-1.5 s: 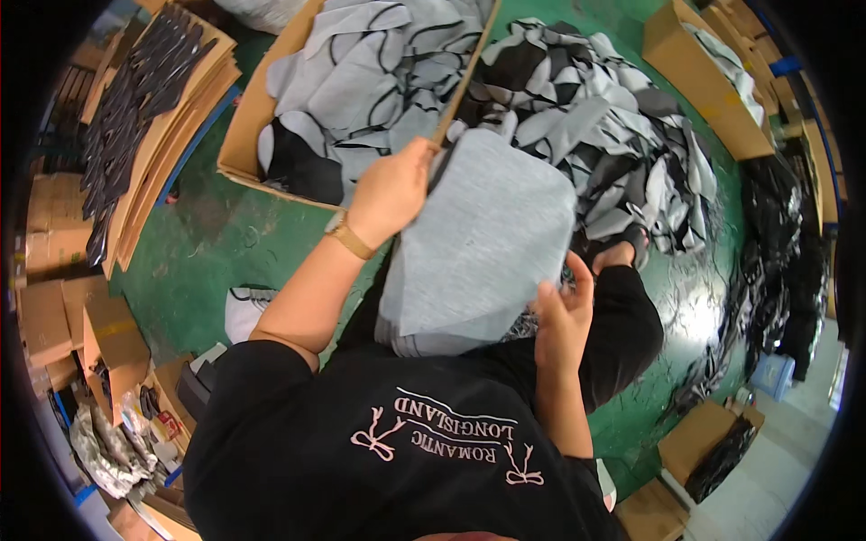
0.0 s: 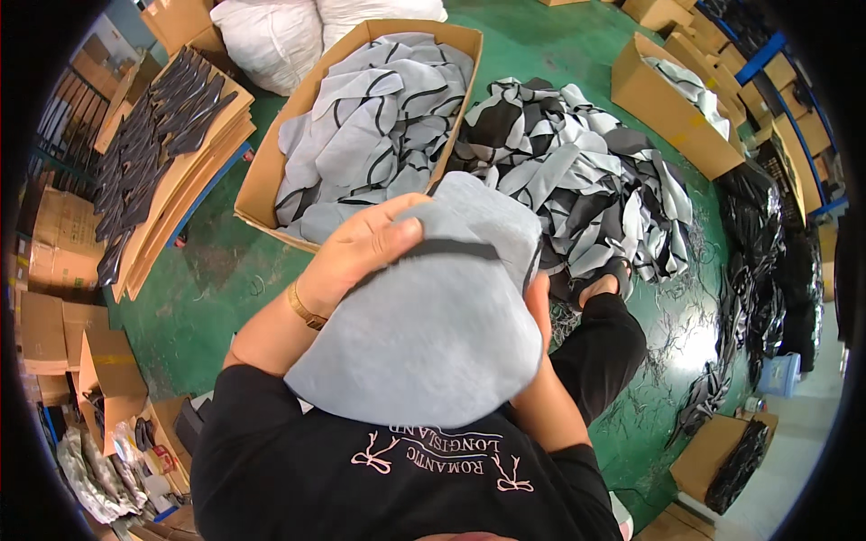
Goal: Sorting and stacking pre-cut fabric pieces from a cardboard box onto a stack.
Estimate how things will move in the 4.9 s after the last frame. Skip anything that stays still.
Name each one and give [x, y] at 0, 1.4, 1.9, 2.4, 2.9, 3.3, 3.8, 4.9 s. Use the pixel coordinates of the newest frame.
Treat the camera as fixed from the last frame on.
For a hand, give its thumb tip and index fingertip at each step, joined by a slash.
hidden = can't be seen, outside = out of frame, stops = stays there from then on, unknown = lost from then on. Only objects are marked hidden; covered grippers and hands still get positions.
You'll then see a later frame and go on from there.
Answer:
grey fabric piece with black trim: [419, 331] [460, 239] [460, 239] [460, 239] hidden hidden hidden hidden
grey fabric piece with black trim: hidden [371, 218] [377, 138] [457, 350] [481, 266] [459, 261] [469, 226] [469, 226]
grey fabric piece with black trim: hidden hidden hidden hidden hidden hidden [349, 227] [444, 328]
left hand: [409, 221]/[443, 214] [401, 202]/[387, 208] [354, 137]/[366, 136] [403, 317]/[453, 297] [452, 180]/[447, 186] [428, 204]/[433, 201] [381, 226]/[384, 215] [384, 280]/[429, 260]
right hand: [545, 277]/[456, 278] [443, 281]/[455, 239] [444, 277]/[458, 227] [575, 365]/[546, 310] [544, 217]/[533, 225] [548, 241]/[552, 220] [432, 276]/[445, 232] [552, 332]/[480, 311]

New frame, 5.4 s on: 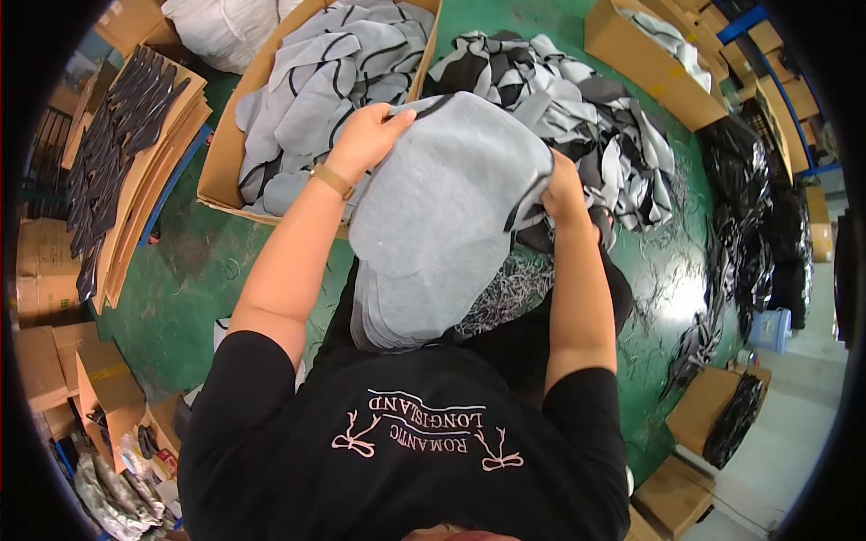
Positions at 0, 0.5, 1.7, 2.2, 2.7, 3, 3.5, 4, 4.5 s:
stack of grey fabric pieces: [419, 298] [419, 298] [419, 298] [419, 298] [419, 298] [419, 298] [419, 298] [427, 255] [418, 238]
grey fabric piece with black trim: [449, 183] [441, 232] [415, 224] [415, 224] hidden hidden hidden hidden hidden
grey fabric piece with black trim: hidden hidden [305, 137] [395, 232] [457, 211] [443, 221] [418, 230] [416, 251] [407, 240]
left hand: [414, 123]/[400, 129] [375, 202]/[368, 173] [293, 165]/[288, 151] [316, 259]/[364, 209] [402, 131]/[417, 129] [393, 128]/[380, 115] [368, 174]/[375, 156] [417, 233]/[363, 200] [374, 246]/[332, 206]
right hand: [540, 159]/[526, 151] [518, 170]/[510, 169] [402, 253]/[414, 197] [494, 200]/[415, 182] [566, 200]/[531, 181] [514, 158]/[500, 164] [480, 178]/[489, 147] [438, 235]/[469, 183] [434, 264]/[454, 236]

